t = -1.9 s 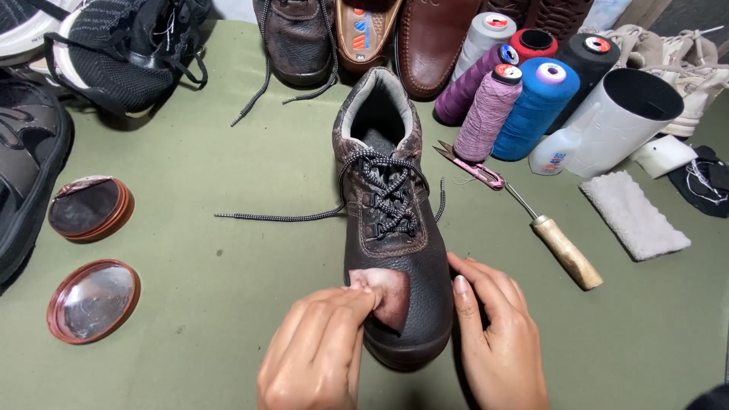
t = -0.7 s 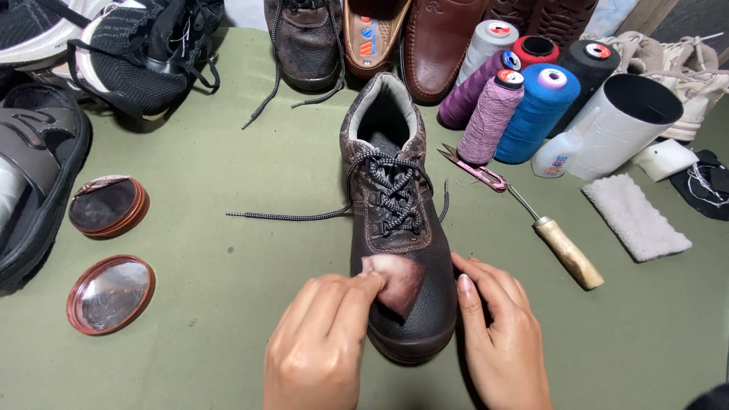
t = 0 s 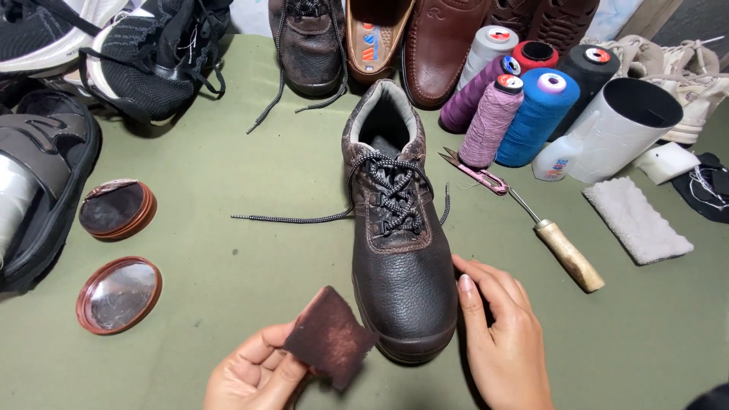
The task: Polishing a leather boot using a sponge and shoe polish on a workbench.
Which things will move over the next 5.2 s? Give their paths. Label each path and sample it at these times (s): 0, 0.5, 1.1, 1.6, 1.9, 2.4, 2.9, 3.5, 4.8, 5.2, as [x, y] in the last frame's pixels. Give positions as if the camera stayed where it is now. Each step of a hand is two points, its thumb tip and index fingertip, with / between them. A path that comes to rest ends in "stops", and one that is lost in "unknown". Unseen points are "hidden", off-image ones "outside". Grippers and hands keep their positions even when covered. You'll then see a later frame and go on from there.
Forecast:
polish-stained sponge: [330, 337] [349, 341] [477, 282] [422, 235] [419, 261] [406, 263] [407, 271] [399, 273] [394, 276] [416, 257]
left hand: [305, 355]/[308, 329] [328, 360]/[330, 330] [383, 283]/[389, 269] [350, 211]/[346, 231] [349, 208]/[349, 229] stops
right hand: [467, 283]/[450, 260] [467, 296]/[469, 265] [529, 325]/[492, 268] [418, 252]/[440, 218] [408, 272]/[416, 234] [392, 276]/[400, 228] [394, 279]/[401, 237] [384, 281]/[388, 237] [381, 283]/[386, 247] [412, 261]/[417, 230]

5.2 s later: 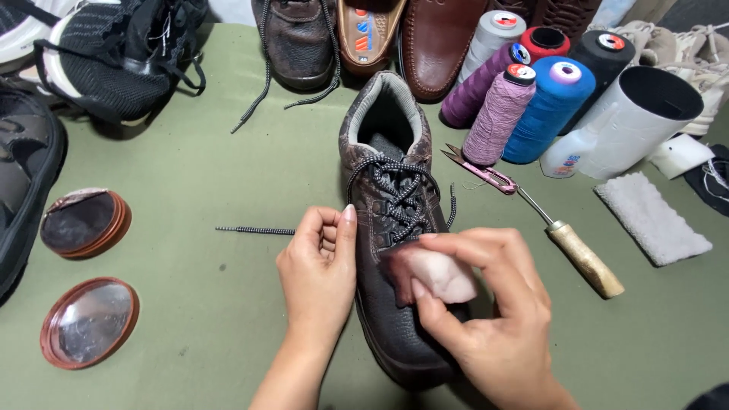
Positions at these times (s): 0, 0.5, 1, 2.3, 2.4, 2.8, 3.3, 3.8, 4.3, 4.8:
polish-stained sponge: [428, 274] [435, 271] [417, 278] [462, 188] [467, 212] [465, 195] [479, 239] [473, 245] [439, 282] [421, 291]
left hand: [350, 212]/[348, 238] [347, 216]/[346, 240] [347, 217]/[345, 240] [349, 218]/[332, 177] [350, 218]/[333, 177] [350, 218]/[333, 180] [351, 218]/[337, 181] [351, 217]/[340, 184] [349, 216]/[340, 186] [349, 217]/[343, 191]
right hand: [424, 279]/[430, 243] [416, 280]/[420, 237] [413, 289]/[398, 247] [451, 199]/[454, 156] [457, 220]/[455, 187] [455, 203]/[461, 166] [469, 251]/[465, 218] [464, 265]/[457, 222] [413, 295]/[412, 259] [397, 301]/[399, 252]

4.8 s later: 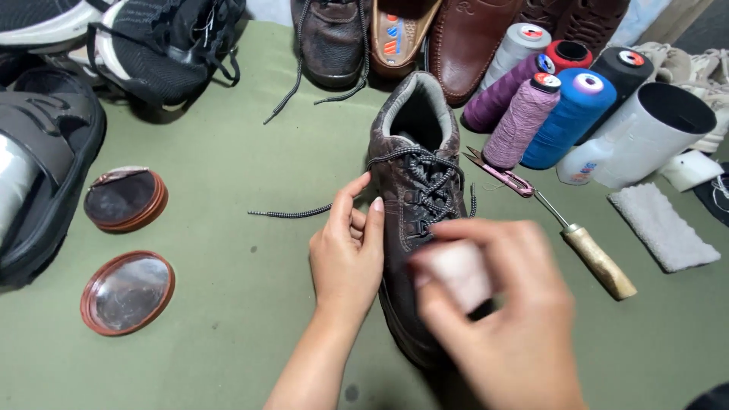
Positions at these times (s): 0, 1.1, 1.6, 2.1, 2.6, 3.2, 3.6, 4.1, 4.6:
polish-stained sponge: [452, 272] [482, 246] [493, 250] [484, 258] [470, 301] [486, 307] [525, 293] [451, 311] [462, 303]
left hand: [376, 205]/[371, 181] [378, 206]/[375, 185] [379, 208]/[379, 190] [378, 207]/[381, 193] [378, 207]/[382, 198] stops
right hand: [428, 281]/[433, 235] [459, 251]/[515, 202] [468, 249]/[508, 211] [458, 256]/[492, 223] [447, 307]/[476, 273] [468, 319]/[463, 285] [496, 302]/[566, 228] [442, 317]/[442, 264] [474, 299]/[472, 290]

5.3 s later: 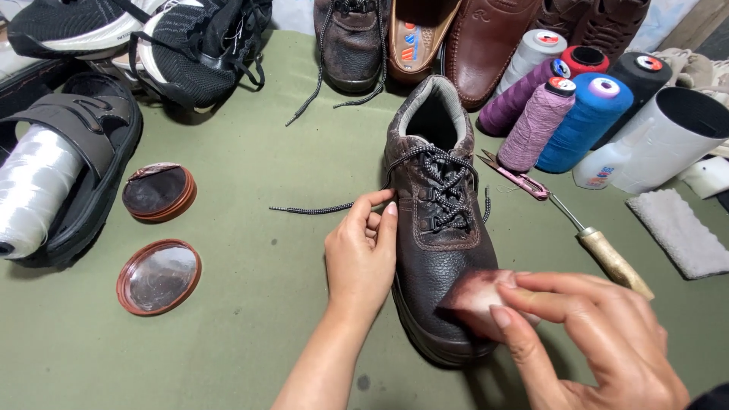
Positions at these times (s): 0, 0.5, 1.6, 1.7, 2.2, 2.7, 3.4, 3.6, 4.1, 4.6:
polish-stained sponge: [480, 303] [464, 303] [484, 310] [493, 310] [528, 316] [522, 313] [530, 303] [477, 305] [520, 303] [519, 303]
right hand: [504, 289]/[504, 292] [460, 293]/[460, 302] [466, 313]/[473, 283] [468, 310]/[482, 282] [495, 310]/[518, 272] [485, 305]/[502, 275] [499, 283]/[523, 260] [457, 299]/[457, 278] [486, 285]/[510, 263] [482, 297]/[536, 256]

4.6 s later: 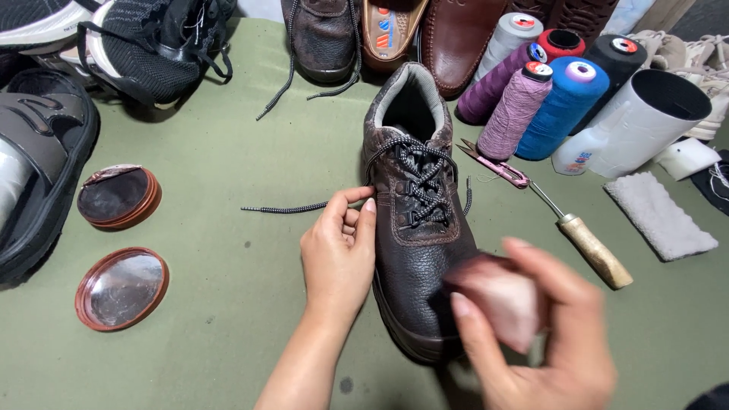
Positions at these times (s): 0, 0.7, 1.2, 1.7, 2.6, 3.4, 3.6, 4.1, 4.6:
polish-stained sponge: [497, 297] [419, 318] [439, 304] [472, 290] [486, 305] [461, 305] [463, 301] [455, 285] [471, 282]
right hand: [460, 292]/[513, 248] [399, 309]/[401, 280] [418, 300]/[421, 267] [447, 288]/[475, 244] [451, 289]/[476, 267] [432, 299]/[457, 267] [441, 302]/[454, 261] [440, 271]/[451, 254] [461, 263]/[464, 252]

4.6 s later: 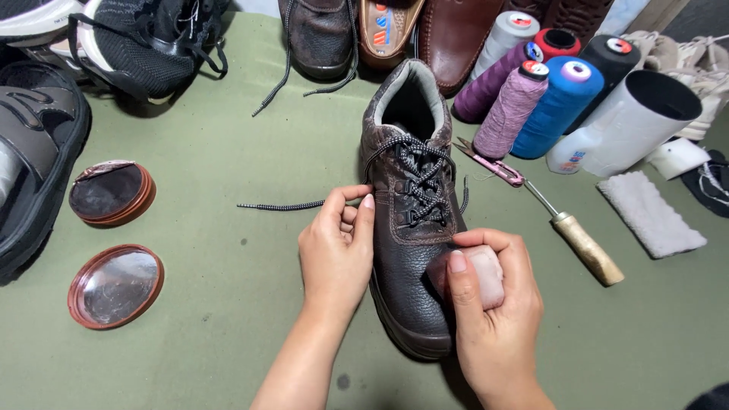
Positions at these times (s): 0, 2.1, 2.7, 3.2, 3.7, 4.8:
polish-stained sponge: [467, 277] [482, 268] [486, 264] [485, 258] [485, 258] [481, 224]
left hand: [369, 201]/[372, 199] outside [157, 47]/[167, 48] unknown
right hand: [457, 258]/[460, 247] [532, 250]/[479, 244] [537, 246]/[481, 242] [534, 239]/[481, 236] [528, 237]/[497, 259] [509, 188]/[465, 191]

